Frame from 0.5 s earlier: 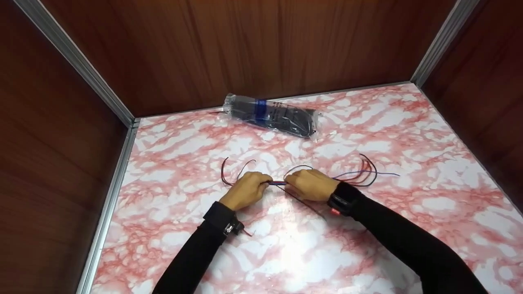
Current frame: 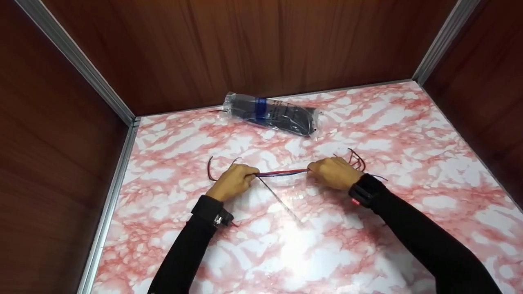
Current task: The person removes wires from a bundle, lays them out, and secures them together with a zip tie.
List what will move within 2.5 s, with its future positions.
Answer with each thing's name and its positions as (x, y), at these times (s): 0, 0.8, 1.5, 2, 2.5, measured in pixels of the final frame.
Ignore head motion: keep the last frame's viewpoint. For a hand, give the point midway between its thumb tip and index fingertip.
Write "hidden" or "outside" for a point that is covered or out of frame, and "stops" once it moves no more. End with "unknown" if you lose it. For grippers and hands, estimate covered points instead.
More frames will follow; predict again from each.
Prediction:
bundle of red and blue wires with black zip tie: (283, 172) (286, 170) (288, 169) (284, 168) (282, 159)
left hand: (258, 175) (254, 176) (254, 174) (244, 172) (241, 166)
right hand: (318, 172) (331, 165) (338, 161) (339, 158) (343, 152)

